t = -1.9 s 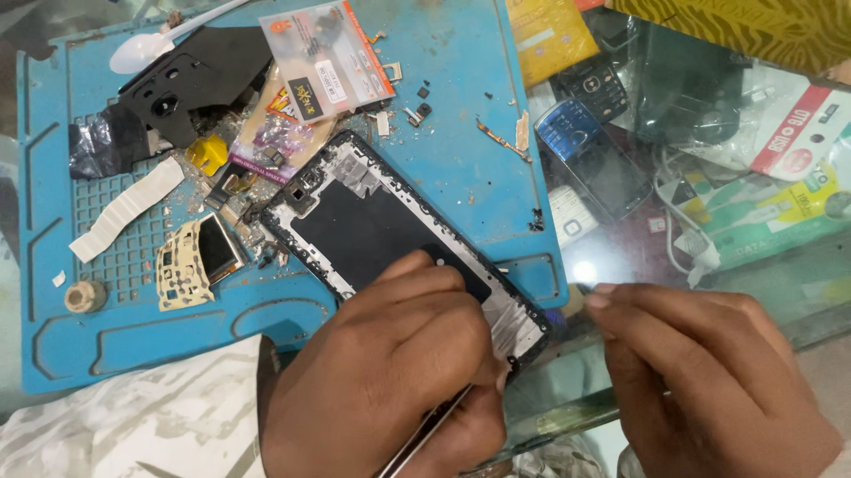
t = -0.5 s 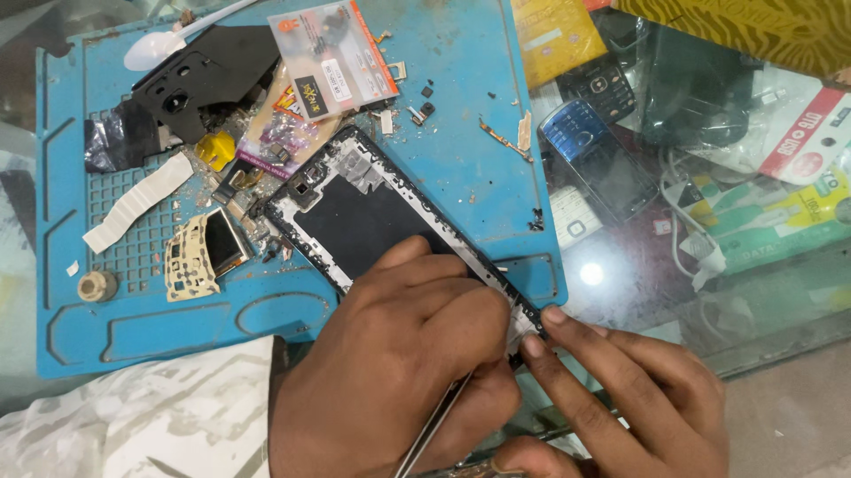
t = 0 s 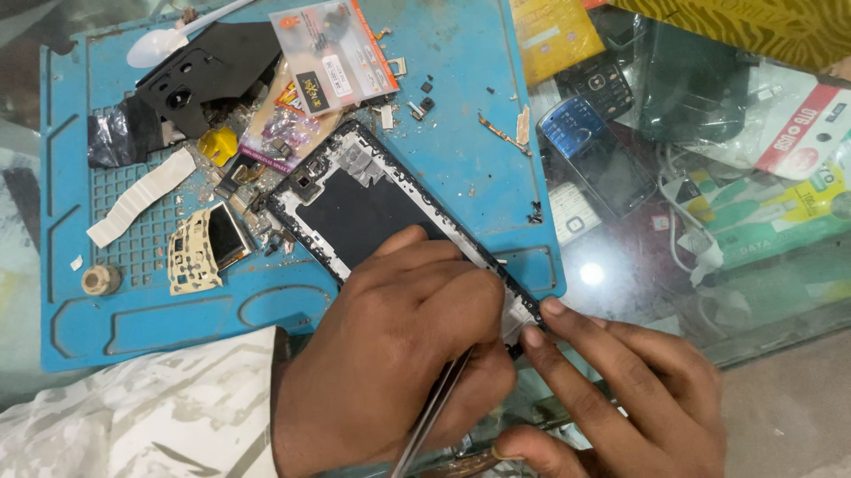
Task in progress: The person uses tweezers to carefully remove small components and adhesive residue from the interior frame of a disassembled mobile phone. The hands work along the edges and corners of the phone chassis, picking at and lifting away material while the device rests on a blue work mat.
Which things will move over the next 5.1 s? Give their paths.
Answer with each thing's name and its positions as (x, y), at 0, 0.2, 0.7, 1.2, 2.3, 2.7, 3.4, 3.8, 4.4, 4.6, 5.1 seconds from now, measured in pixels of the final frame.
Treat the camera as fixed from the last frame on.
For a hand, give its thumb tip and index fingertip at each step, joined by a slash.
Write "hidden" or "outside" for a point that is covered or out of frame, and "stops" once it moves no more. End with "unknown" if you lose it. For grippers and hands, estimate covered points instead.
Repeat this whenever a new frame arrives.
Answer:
metal tweezers: (439, 398) (436, 382) (435, 386) (432, 384) (452, 367) (452, 358) (466, 379) (468, 390) (470, 390) (473, 398) (464, 396)
left hand: (505, 362)/(475, 345) (490, 348)/(451, 340) (492, 358)/(451, 346) (489, 354)/(453, 341) (508, 354)/(470, 344) (501, 351)/(460, 335) (518, 371)/(483, 350) (523, 377)/(489, 362) (527, 370)/(498, 357) (520, 391)/(507, 361) (512, 371)/(497, 355)
right hand: (498, 439)/(538, 341) (499, 441)/(538, 340) (497, 441)/(537, 338) (500, 439)/(537, 341) (540, 370)/(523, 350) (551, 368)/(530, 345) (518, 415)/(531, 355) (514, 420)/(531, 347) (491, 453)/(532, 346) stops

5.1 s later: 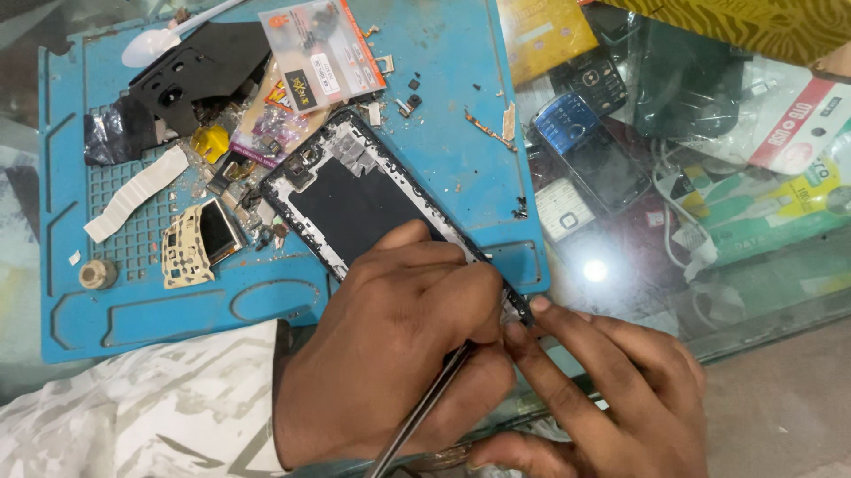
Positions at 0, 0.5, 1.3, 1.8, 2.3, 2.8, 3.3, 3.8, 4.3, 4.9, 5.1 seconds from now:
metal tweezers: (440, 385) (441, 389) (449, 393) (449, 386) (452, 378) (445, 376) (440, 365) (442, 362) (446, 368) (430, 356) (439, 364)
disassembled smartphone chassis: (394, 244) (391, 242) (392, 233) (393, 230) stops
left hand: (489, 362)/(473, 345) (483, 378)/(471, 353) (502, 373)/(482, 349) (502, 359)/(476, 336) (503, 363)/(488, 339) (502, 359)/(468, 332) (493, 349)/(463, 335) (494, 330)/(460, 317) (498, 347)/(467, 331) (491, 340)/(455, 324) (488, 344)/(456, 327)
right hand: (472, 447)/(519, 338) (471, 447)/(517, 339) (481, 427)/(516, 337) (481, 423)/(520, 335) (480, 430)/(522, 337) (475, 434)/(520, 335) (481, 437)/(519, 336) (474, 436)/(517, 336) stops

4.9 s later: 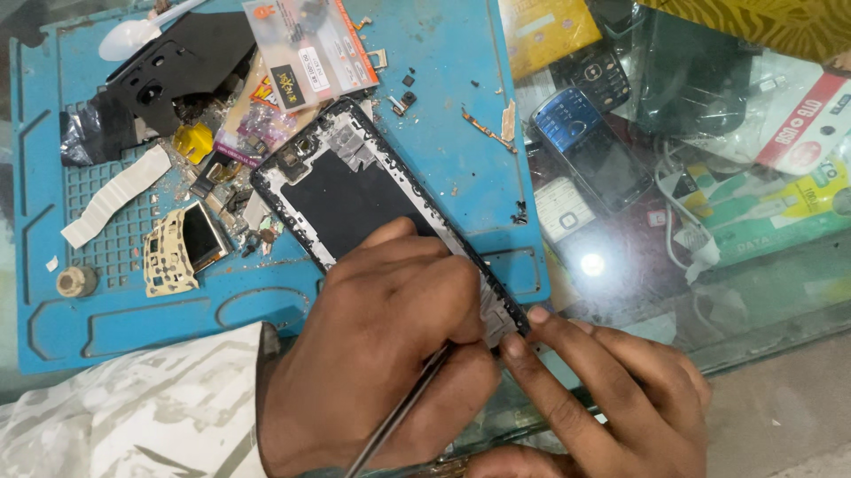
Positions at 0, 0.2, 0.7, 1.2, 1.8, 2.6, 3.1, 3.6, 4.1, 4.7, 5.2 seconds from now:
metal tweezers: (424, 381) (433, 388) (433, 386) (432, 387) (438, 390) (421, 387) (445, 446) (437, 435) (415, 394) (439, 423) (435, 413)
disassembled smartphone chassis: (387, 242) (386, 239) (387, 240) (389, 243) (389, 242) (396, 239) (406, 241) (403, 245) (397, 245) stops
left hand: (489, 362)/(450, 347) (485, 364)/(452, 348) (487, 368)/(460, 350) (493, 366)/(454, 355) (481, 383)/(457, 361) (472, 396)/(456, 372) (501, 446)/(464, 413) (496, 436)/(476, 423) (470, 386)/(448, 367) (491, 399)/(469, 374) (483, 394)/(461, 375)
right hand: (468, 455)/(512, 345) (468, 453)/(514, 346) (466, 453)/(512, 348) (472, 450)/(515, 347) (473, 448)/(514, 350) (481, 437)/(524, 334) (541, 370)/(548, 341) (547, 372)/(559, 354) (555, 350)/(573, 342) (499, 401)/(523, 344) (501, 403)/(527, 346)

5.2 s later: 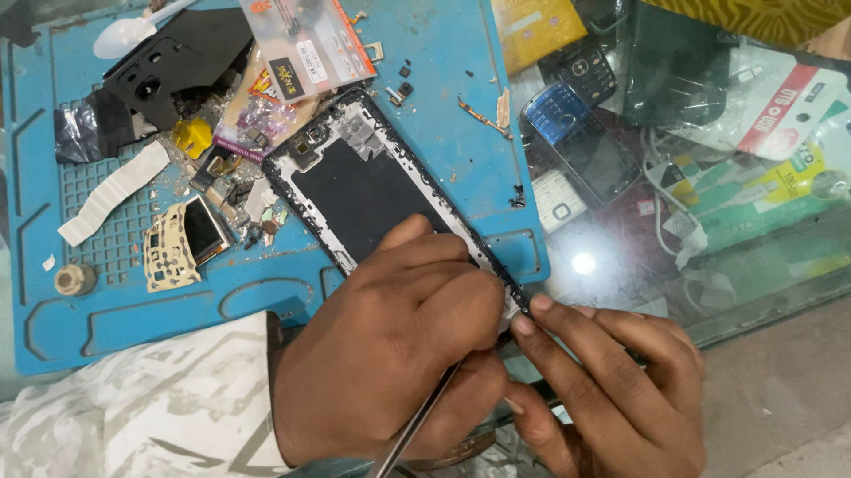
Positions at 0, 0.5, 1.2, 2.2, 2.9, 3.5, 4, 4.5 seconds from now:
left hand: (483, 372)/(461, 352) (499, 364)/(475, 347) (485, 368)/(474, 348) (492, 372)/(460, 353) (483, 369)/(453, 353) (500, 360)/(470, 343) (487, 371)/(463, 352) (488, 367)/(462, 347)

